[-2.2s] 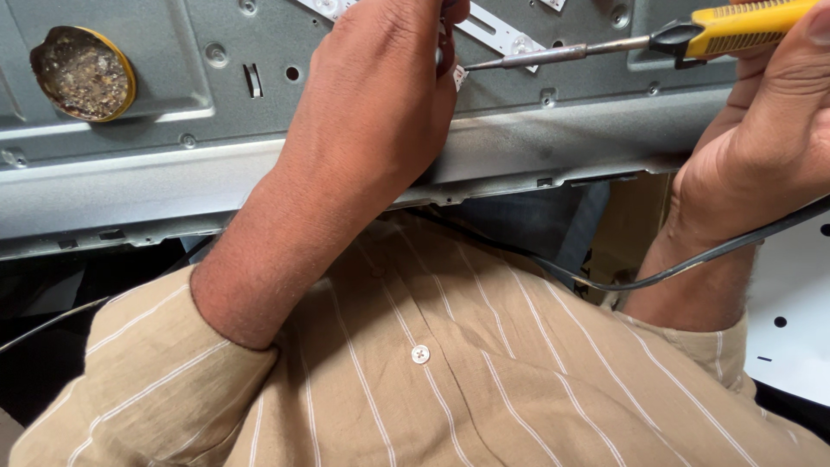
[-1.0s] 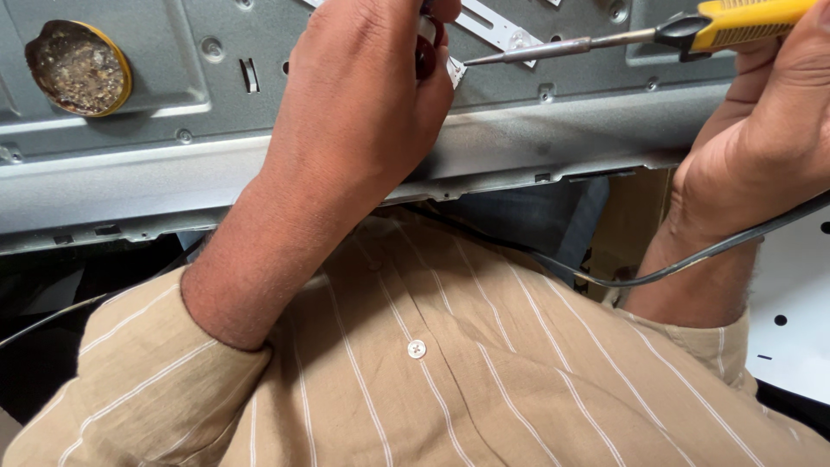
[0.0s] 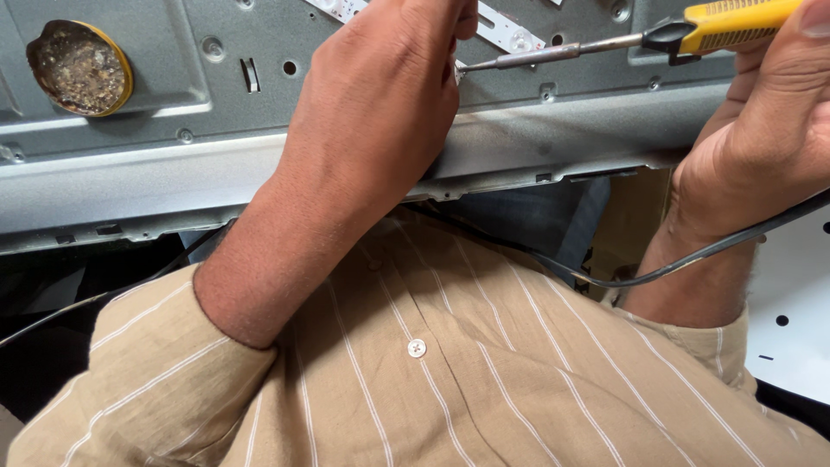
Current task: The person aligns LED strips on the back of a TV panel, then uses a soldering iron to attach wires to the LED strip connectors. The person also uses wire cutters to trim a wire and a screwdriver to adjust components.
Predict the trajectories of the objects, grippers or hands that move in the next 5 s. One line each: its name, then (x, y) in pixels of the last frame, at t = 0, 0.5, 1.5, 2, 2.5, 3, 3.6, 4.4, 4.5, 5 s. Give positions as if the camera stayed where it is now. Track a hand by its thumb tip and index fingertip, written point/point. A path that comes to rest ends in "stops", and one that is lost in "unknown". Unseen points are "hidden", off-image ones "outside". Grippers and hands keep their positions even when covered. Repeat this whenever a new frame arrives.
yellow-handled soldering iron: (685, 34) (715, 32) (814, 13) outside (813, 60) (803, 48) (764, 34) (736, 43) stops
round yellow flux tin: (80, 69) (80, 69) (118, 53) (607, 45) (614, 41) stops
small dark red solder spool: (420, 33) (416, 25) (50, 91) (247, 57) (446, 23) (477, 17) (510, 11) (488, 9) stops
left hand: (427, 48)/(453, 13) (415, 42)/(416, 16) (188, 104)/(78, 30) (599, 85)/outside (458, 39)/outside (491, 22)/outside (477, 44)/(501, 18) (500, 25)/outside (501, 25)/outside (502, 26)/outside
right hand: (798, 50)/(756, 11) (829, 46)/(780, 26) outside outside outside outside outside outside/(799, 48) outside/(800, 46) outside/(811, 35)

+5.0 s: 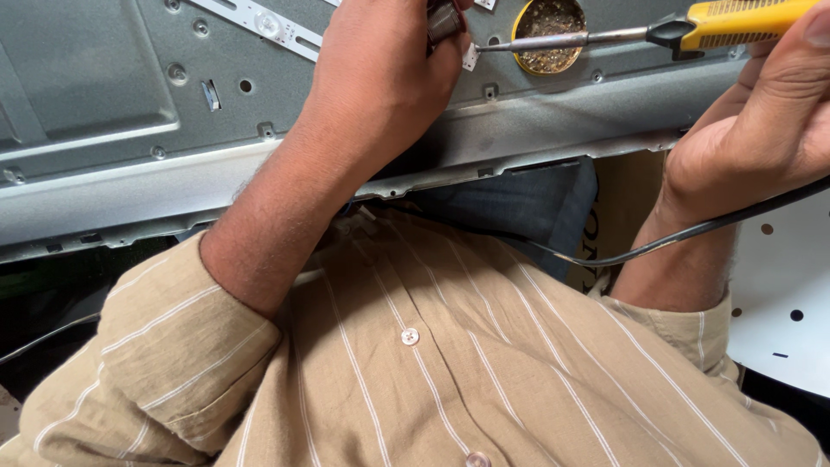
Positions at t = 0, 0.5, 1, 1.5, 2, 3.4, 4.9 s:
yellow-handled soldering iron: (690, 29) (692, 29) (691, 31) (698, 26) (699, 25) (691, 23) (730, 3)
small dark red solder spool: (444, 19) (442, 20) (443, 22) (442, 21) (440, 15) (442, 17) (422, 6)
left hand: (456, 32)/(457, 3) (438, 40)/(454, 4) (446, 42)/(454, 4) (436, 42)/(456, 5) (440, 34)/(441, 18) (448, 36)/(446, 18) (410, 37)/outside
right hand: (810, 41)/(761, 15) (815, 40)/(768, 12) (815, 34)/(763, 12) (822, 38)/(770, 17) (824, 34)/(772, 15) (817, 30)/outside outside/(764, 15)

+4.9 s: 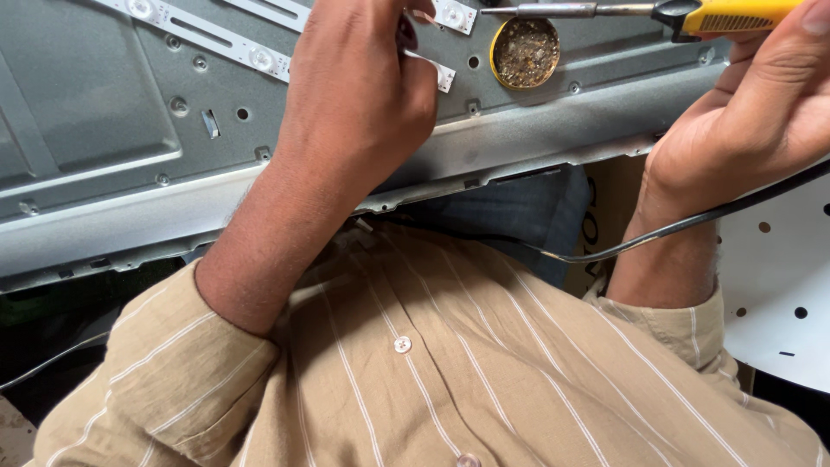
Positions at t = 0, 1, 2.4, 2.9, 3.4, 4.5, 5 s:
left hand: (397, 60)/(415, 21) (431, 13)/(433, 11) (429, 17)/(436, 13) (426, 21)/(438, 19) (432, 11)/(437, 15) (435, 17)/(439, 19) (430, 10)/(432, 29)
right hand: (806, 26)/(727, 24) (786, 19)/(718, 37) (788, 17)/(720, 10) (791, 17)/(723, 19) (793, 15)/(713, 27) stops

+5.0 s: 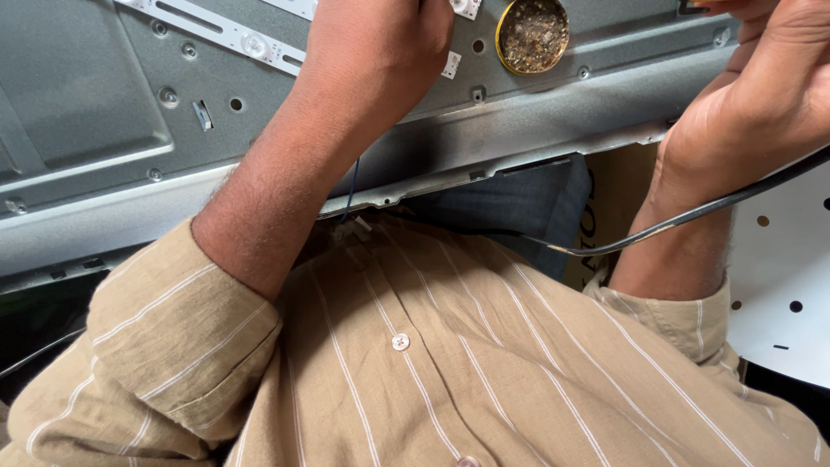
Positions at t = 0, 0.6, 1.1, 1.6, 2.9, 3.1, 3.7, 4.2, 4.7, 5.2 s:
yellow-handled soldering iron: (698, 4) outside (617, 44) (612, 43) (659, 24) (669, 19) (331, 42) outside outside hidden
small dark red solder spool: hidden hidden hidden (368, 89) (235, 68) (106, 212) outside outside outside outside
left hand: outside/(433, 13) (331, 14)/(335, 21) (344, 82)/(361, 81) (353, 81)/(366, 77) (286, 39)/(277, 34) (221, 179)/(194, 155) outside outside outside (221, 421)/(208, 405)
right hand: outside/(723, 8) (824, 13)/outside (730, 60)/(693, 44) (713, 40)/(693, 24) (695, 42)/(713, 24) (695, 39)/(720, 21) unknown

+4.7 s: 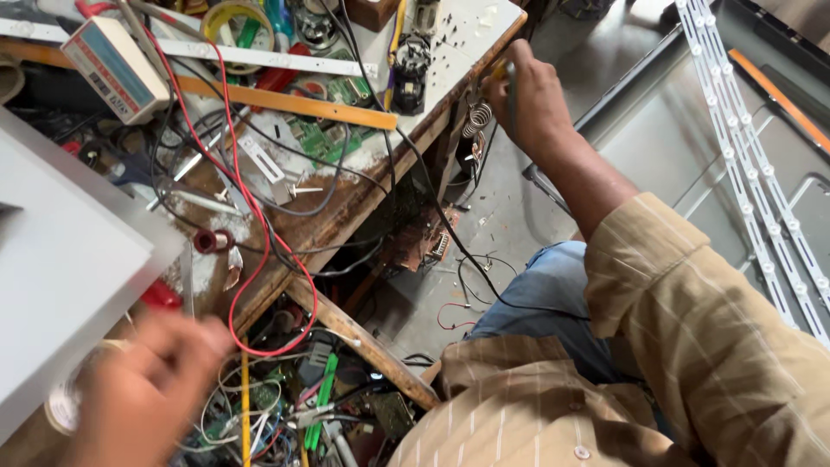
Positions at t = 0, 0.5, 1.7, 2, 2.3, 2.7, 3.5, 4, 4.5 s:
yellow-handled soldering iron: (499, 78) hidden (478, 134) stops
round yellow flux tin: outside outside hidden hidden hidden (706, 390) (671, 359) hidden hidden
blue-handled wire cutters: outside outside outside outside (818, 346) (612, 276) (207, 138) hidden hidden
white LED strip: (746, 195) (746, 195) (746, 195) (746, 195) (746, 195) (746, 195) (746, 195) (746, 195) (693, 159)
white LED strip: (759, 182) (759, 182) (759, 182) (759, 182) (759, 182) (759, 182) (759, 182) (759, 182) (713, 165)
white LED strip: (773, 175) (773, 175) (773, 175) (773, 175) (773, 175) (773, 175) (773, 175) (773, 175) (717, 170)
left hand: (224, 349)/(217, 354) (341, 374)/(345, 354) (452, 285)/(485, 262) (513, 316)/(533, 285) (706, 364)/(745, 310) (499, 210)/(505, 180) (649, 381)/(682, 321) unknown
right hand: (491, 73)/(496, 64) (458, 125)/(459, 122) outside outside (777, 384)/(773, 379) (701, 349)/(670, 332) (684, 320)/(658, 228) (632, 284)/(654, 254) (665, 202)/(733, 176)

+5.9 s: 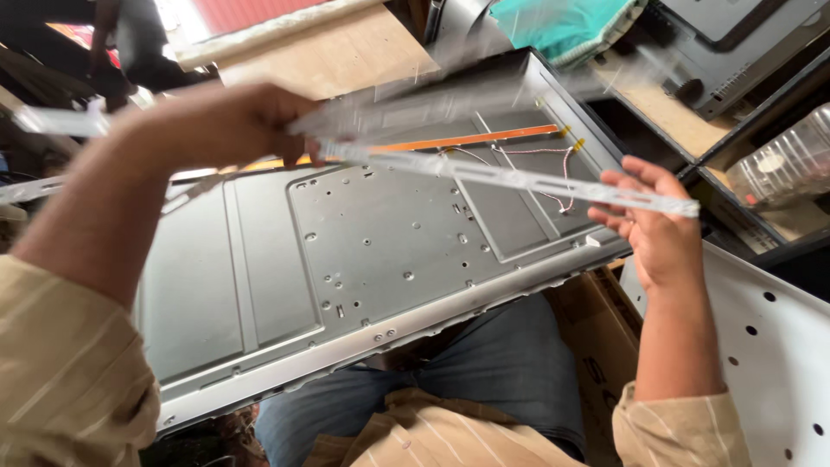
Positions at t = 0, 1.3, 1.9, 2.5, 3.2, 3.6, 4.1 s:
white LED strip: (428, 166) (324, 205) (324, 205) (326, 222) (303, 217) (273, 213) (338, 237)
white LED strip: (357, 132) (283, 193) (283, 193) (285, 213) (310, 210) (281, 206) (340, 228)
white LED strip: (389, 104) (338, 187) (317, 191) (303, 200) (323, 204) (290, 197) (341, 220)
left hand: (321, 147)/(324, 155) (363, 188)/(371, 171) (399, 227)/(415, 206) (408, 275)/(441, 242) (419, 266)/(427, 231) (378, 255)/(375, 213) (335, 321)/(316, 277)
right hand: (624, 180)/(623, 162) (525, 236)/(524, 218) (526, 204)/(522, 192) (496, 224)/(489, 220) (474, 262)/(466, 227) (447, 250)/(438, 230) (492, 223)/(485, 203)

